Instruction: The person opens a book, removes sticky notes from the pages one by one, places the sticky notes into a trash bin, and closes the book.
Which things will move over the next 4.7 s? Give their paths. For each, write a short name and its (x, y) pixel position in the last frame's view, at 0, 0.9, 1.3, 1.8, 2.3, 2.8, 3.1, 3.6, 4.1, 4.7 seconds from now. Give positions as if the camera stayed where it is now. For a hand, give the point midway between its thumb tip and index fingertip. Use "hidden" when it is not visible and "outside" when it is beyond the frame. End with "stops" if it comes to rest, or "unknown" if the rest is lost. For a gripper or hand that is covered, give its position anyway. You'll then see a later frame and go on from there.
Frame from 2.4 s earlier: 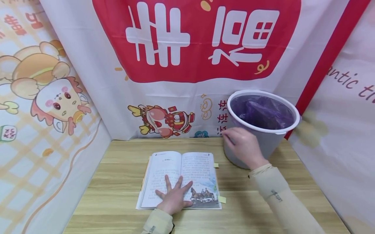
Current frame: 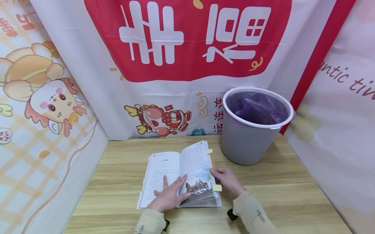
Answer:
square yellow sticky note: hidden (196, 175) (196, 175) (196, 175) (202, 177) (201, 176) (202, 174) (202, 173) (211, 169) (228, 169)
left hand: (186, 184) (164, 170) (156, 173) (186, 185) (190, 187) (190, 187) unknown
right hand: (206, 170) (205, 173) (209, 176) (212, 178) (206, 175) (198, 181) (201, 179) (206, 175) (215, 168) (232, 170)

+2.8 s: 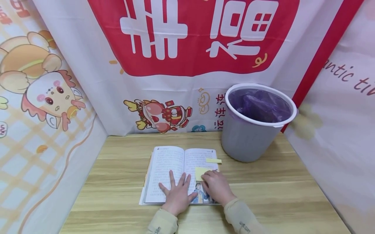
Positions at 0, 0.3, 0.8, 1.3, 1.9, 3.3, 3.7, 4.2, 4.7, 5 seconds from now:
square yellow sticky note: (203, 174) (204, 172) (205, 171) (214, 167) (232, 167) (288, 119) (274, 103) hidden hidden hidden
right hand: (199, 178) (202, 177) (207, 172) (216, 166) (233, 168) (288, 124) (274, 106) (269, 106) (244, 153) (228, 180)

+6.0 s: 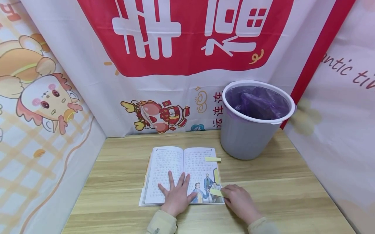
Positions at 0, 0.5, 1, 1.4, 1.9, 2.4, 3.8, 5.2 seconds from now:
yellow sticky strip: (217, 192) (216, 193) (216, 193) (217, 191) (217, 190) (223, 179) (258, 102) hidden
right hand: (220, 195) (220, 194) (220, 194) (220, 192) (220, 191) (227, 181) (263, 105) (236, 130)

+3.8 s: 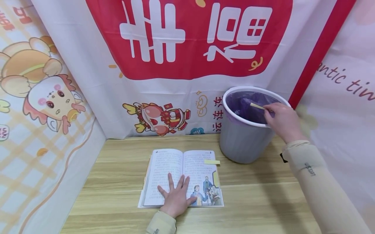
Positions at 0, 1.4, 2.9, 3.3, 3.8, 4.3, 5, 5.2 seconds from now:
yellow sticky strip: (212, 162) (212, 162) (211, 161) (210, 161) (211, 161) (210, 157) (208, 143) (212, 135)
right hand: (261, 109) (236, 133) (214, 162) (212, 162) (213, 161) (212, 156) (212, 145) (218, 138)

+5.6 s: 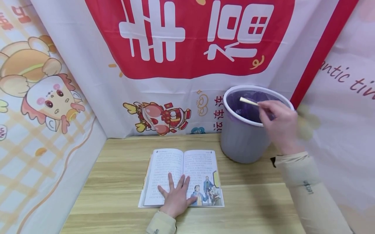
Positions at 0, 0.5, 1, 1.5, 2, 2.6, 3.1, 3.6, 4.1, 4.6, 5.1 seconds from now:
illustrated paperback book: (183, 178) (183, 178) (183, 178) (184, 178) (185, 178) (191, 180) (179, 180) (179, 181) (180, 181) (179, 180) (184, 176)
right hand: (255, 105) (260, 104) (262, 105) (231, 156) (214, 165) (200, 165) (175, 189) (176, 191) (193, 174) (189, 173) (191, 162)

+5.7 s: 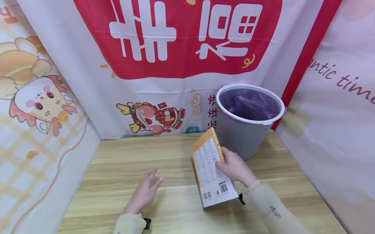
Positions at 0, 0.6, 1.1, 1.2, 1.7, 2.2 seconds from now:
illustrated paperback book: (212, 169) (222, 169) (203, 175) (201, 176) (197, 179) (196, 176)
left hand: (157, 172) (150, 175) stops
right hand: (213, 155) (217, 160) (189, 169) (185, 172) (176, 182) unknown

